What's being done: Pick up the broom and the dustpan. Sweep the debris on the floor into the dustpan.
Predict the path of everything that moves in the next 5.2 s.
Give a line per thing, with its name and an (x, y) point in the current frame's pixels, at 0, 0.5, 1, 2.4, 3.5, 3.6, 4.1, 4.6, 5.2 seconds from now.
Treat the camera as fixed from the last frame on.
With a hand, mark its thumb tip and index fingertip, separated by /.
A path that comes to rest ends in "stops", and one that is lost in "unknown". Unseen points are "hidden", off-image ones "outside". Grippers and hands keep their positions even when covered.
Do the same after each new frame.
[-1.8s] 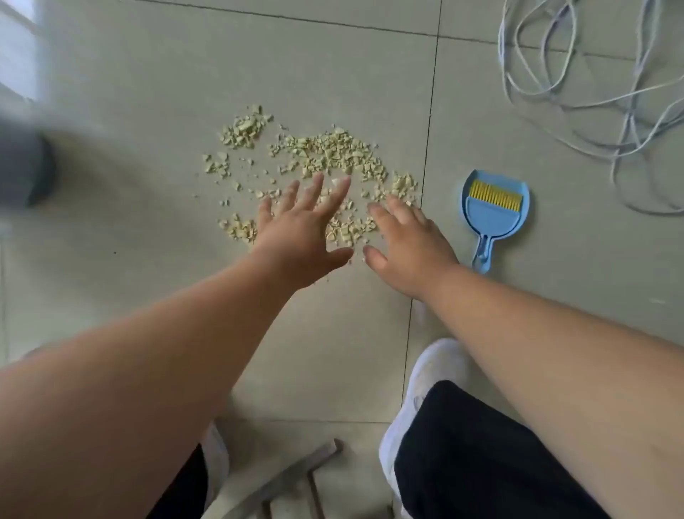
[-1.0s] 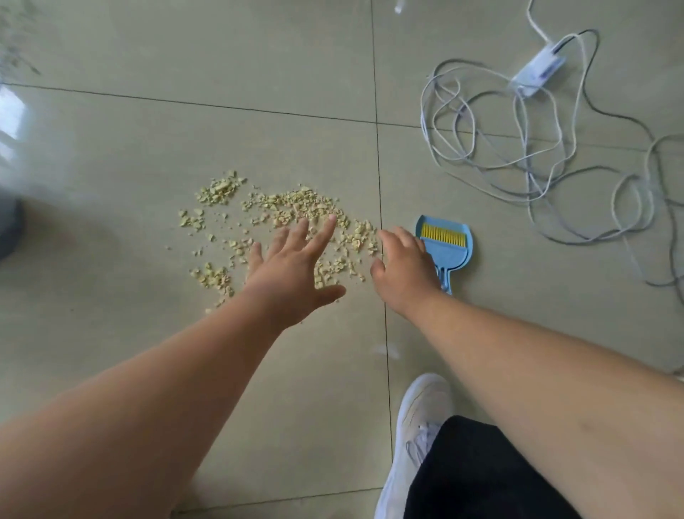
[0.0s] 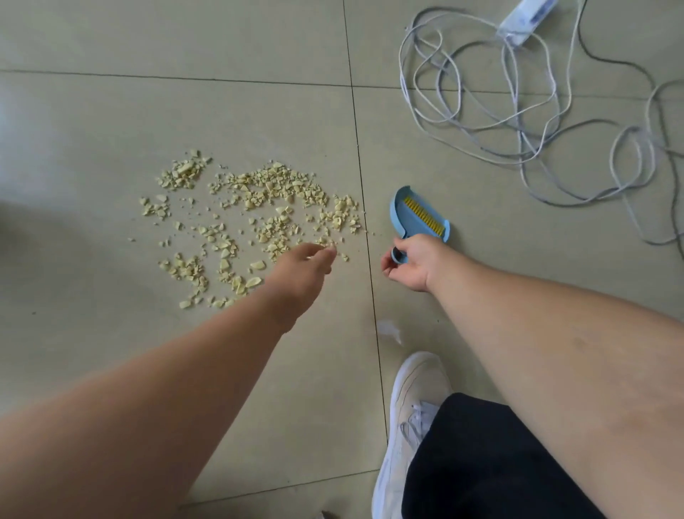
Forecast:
small blue dustpan: (420, 219) (210, 146) (134, 215) (145, 287) (86, 348) (82, 341) (60, 351) (59, 325) (71, 339)
blue hand broom with yellow bristles: (421, 220) (208, 140) (137, 206) (259, 271) (261, 292) (268, 284) (190, 412) (169, 339) (181, 330)
left hand: (333, 248)/(330, 253) (213, 194)/(223, 182) (134, 287)/(151, 254) (124, 318)/(137, 311) (59, 393)/(74, 395) (56, 389)/(74, 391) (41, 399)/(61, 400) (41, 376)/(56, 377) (52, 385)/(65, 383)
right hand: (391, 245)/(394, 243) (197, 256)/(191, 238) (158, 382)/(185, 213) (264, 289)/(265, 281) (271, 277)/(286, 270) (276, 270)/(291, 265) (201, 398)/(219, 392) (176, 321)/(195, 315) (189, 311)/(205, 308)

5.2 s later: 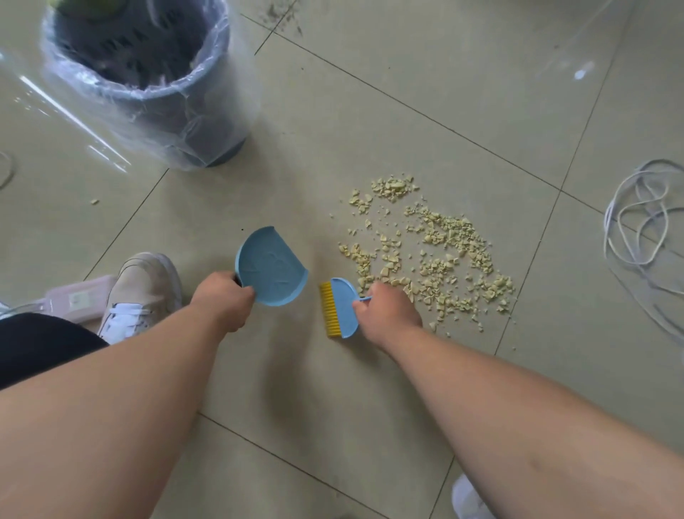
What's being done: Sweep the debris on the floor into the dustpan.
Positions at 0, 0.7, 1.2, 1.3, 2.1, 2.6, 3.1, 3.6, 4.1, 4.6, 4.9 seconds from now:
small blue dustpan: (269, 268) (285, 266) (270, 260) (271, 253) (279, 228) (300, 215) (319, 206) (338, 187) (341, 217) (344, 237) (327, 251)
blue hand broom with yellow bristles: (340, 308) (393, 275) (347, 246) (353, 250) (325, 204) (406, 227) (400, 184) (399, 173) (426, 231) (417, 226) (382, 224)
pale yellow debris flakes: (427, 246) (427, 246) (427, 246) (427, 246) (427, 246) (426, 262) (420, 267) (420, 267) (428, 268) (425, 268) (424, 272)
left hand: (242, 293)/(248, 297) (254, 291)/(257, 298) (234, 270)/(226, 276) (236, 258)/(227, 266) (248, 243)/(243, 249) (269, 235)/(270, 240) (290, 228)/(290, 233) (307, 215)/(311, 216) (307, 241)/(311, 244) (307, 256)/(307, 262) (289, 263)/(288, 270)
right hand: (359, 299)/(369, 304) (411, 266)/(426, 273) (368, 246)/(373, 254) (372, 248)/(376, 255) (348, 206)/(351, 214) (426, 231)/(433, 238) (425, 198)/(415, 208) (415, 187)/(411, 199) (446, 256)/(437, 255) (437, 242)/(429, 246) (402, 235)/(398, 242)

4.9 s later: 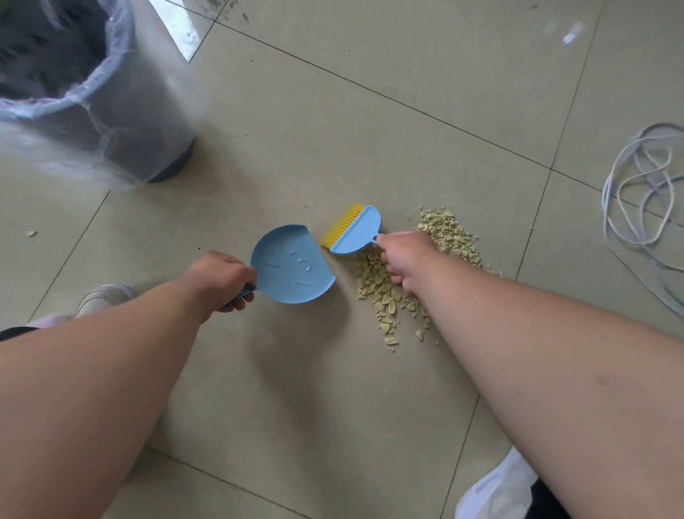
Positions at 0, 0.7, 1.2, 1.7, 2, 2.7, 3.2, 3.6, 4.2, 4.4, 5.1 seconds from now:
small blue dustpan: (292, 265) (320, 242) (359, 215) (339, 226) (337, 239) (328, 236) (311, 267) (295, 276) (310, 285) (311, 287) (307, 291)
blue hand broom with yellow bristles: (353, 229) (425, 217) (472, 188) (435, 207) (418, 233) (489, 221) (412, 248) (509, 252) (445, 267) (434, 266) (472, 290)
pale yellow debris flakes: (404, 278) (416, 281) (429, 272) (413, 280) (413, 281) (419, 278) (402, 283) (413, 283) (402, 281) stops
left hand: (249, 284)/(250, 291) (278, 261)/(280, 268) (324, 226)/(322, 238) (305, 241)/(303, 252) (299, 254)/(297, 265) (291, 250)/(292, 260) (270, 282)/(264, 296) (258, 289)/(244, 306) (268, 298)/(260, 311) (269, 301)/(261, 313) (267, 301)/(266, 311)
right hand: (376, 239)/(372, 247) (454, 232)/(449, 234) (491, 191)/(487, 196) (439, 230)/(440, 221) (434, 248)/(428, 242) (500, 236)/(493, 224) (427, 266)/(420, 246) (520, 270)/(514, 257) (451, 285)/(451, 265) (453, 286)/(444, 271) (472, 313)/(475, 298)

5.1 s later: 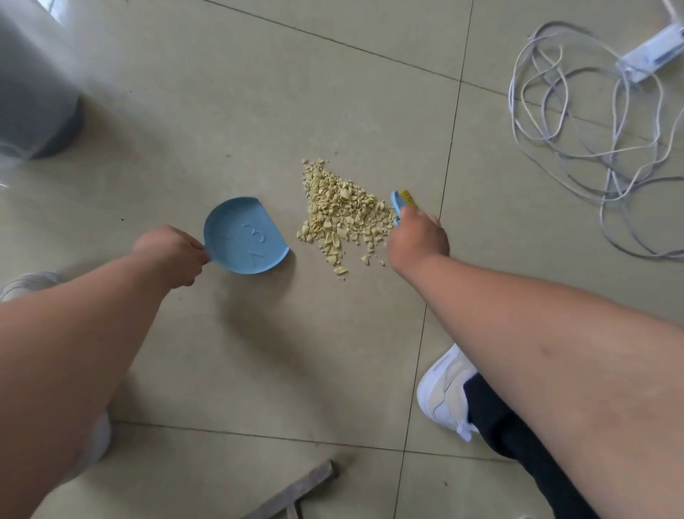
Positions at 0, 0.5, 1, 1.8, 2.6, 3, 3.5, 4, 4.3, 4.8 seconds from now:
small blue dustpan: (245, 237) (248, 241) (248, 245) (229, 243) (229, 242) (247, 230) (239, 248) (233, 248) (238, 249) (245, 251)
blue hand broom with yellow bristles: (401, 203) (409, 187) (409, 221) (439, 151) (440, 143) (452, 130) (333, 167) (321, 138) (312, 194) (490, 169)
pale yellow debris flakes: (342, 212) (333, 214) (333, 214) (333, 214) (333, 214) (333, 214) (323, 211) (327, 212) (318, 226) (328, 221)
left hand: (206, 254)/(207, 264) (202, 262)/(204, 272) (211, 264)/(202, 277) (189, 263)/(184, 276) (188, 265)/(188, 277) (212, 254)/(212, 268) (202, 270)/(199, 287) (190, 268)/(190, 282) (196, 268)/(189, 282) (208, 269)/(198, 286)
right hand: (403, 224)/(406, 212) (423, 204)/(420, 199) (408, 238)/(412, 224) (442, 166)/(441, 170) (443, 156)/(442, 162) (454, 140)/(446, 151) (345, 176)/(341, 174) (333, 147)/(329, 134) (337, 214)/(320, 197) (495, 182)/(492, 186)

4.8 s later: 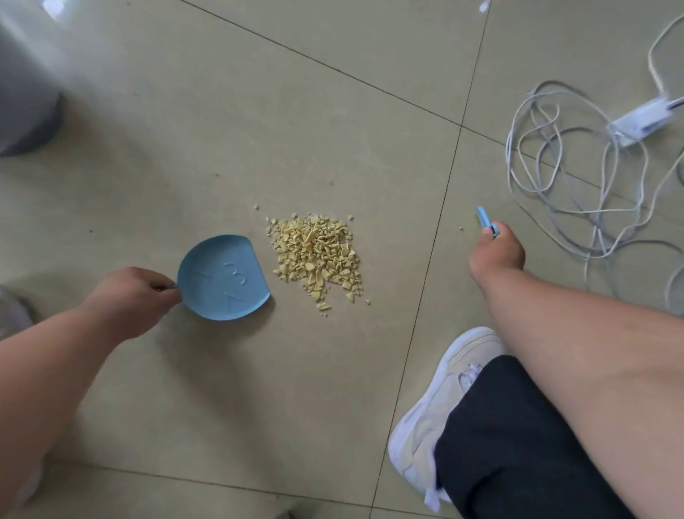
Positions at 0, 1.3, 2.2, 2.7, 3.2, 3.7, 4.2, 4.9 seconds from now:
small blue dustpan: (222, 278) (203, 257) (239, 254) (233, 269) (235, 273) (234, 283) (232, 283) (233, 294)
blue hand broom with yellow bristles: (484, 218) (283, 236) (236, 251) (341, 231) (250, 256) (313, 250) (296, 240) (242, 286)
pale yellow debris flakes: (315, 254) (300, 264) (323, 264) (295, 272) (290, 278) (274, 284) (262, 290) (239, 302)
left hand: (179, 296)/(165, 313) (158, 268)/(155, 280) (197, 260)/(187, 273) (185, 275)/(179, 287) (191, 276)/(189, 289) (182, 290)/(168, 306) (182, 288)/(170, 303) (183, 299)/(163, 315)
right hand: (488, 232)/(484, 234) (325, 261)/(294, 243) (263, 285)/(246, 259) (348, 254)/(348, 232) (274, 294)/(258, 268) (318, 279)/(317, 258) (312, 275)/(305, 252) (261, 325)/(250, 299)

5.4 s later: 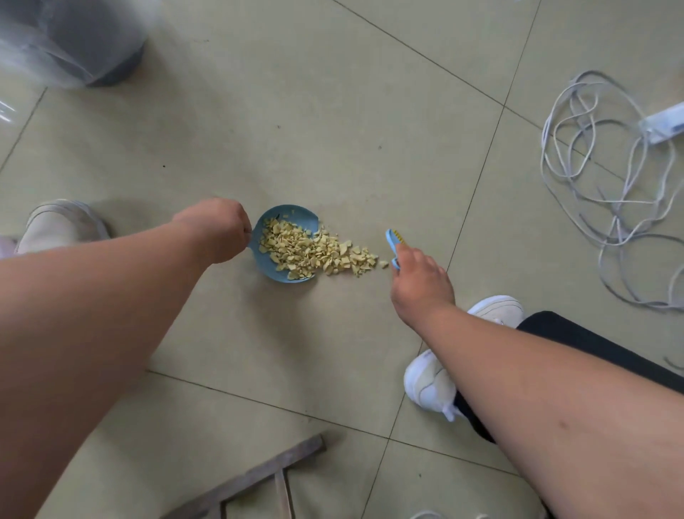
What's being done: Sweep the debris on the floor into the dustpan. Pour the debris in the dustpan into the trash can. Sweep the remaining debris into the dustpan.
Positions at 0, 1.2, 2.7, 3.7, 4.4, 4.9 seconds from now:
small blue dustpan: (286, 244) (317, 216) outside outside (304, 173) (274, 257)
blue hand broom with yellow bristles: (395, 241) (350, 201) outside outside (357, 177) (342, 267)
pale yellow debris flakes: (308, 250) (316, 221) outside outside stops
left hand: (238, 236)/(230, 248) (274, 222)/(271, 231) outside outside (264, 188)/(257, 198) (226, 264)/(225, 270)
right hand: (397, 265)/(399, 251) (371, 179)/(363, 193) outside outside (386, 168)/(389, 171) (365, 253)/(366, 252)

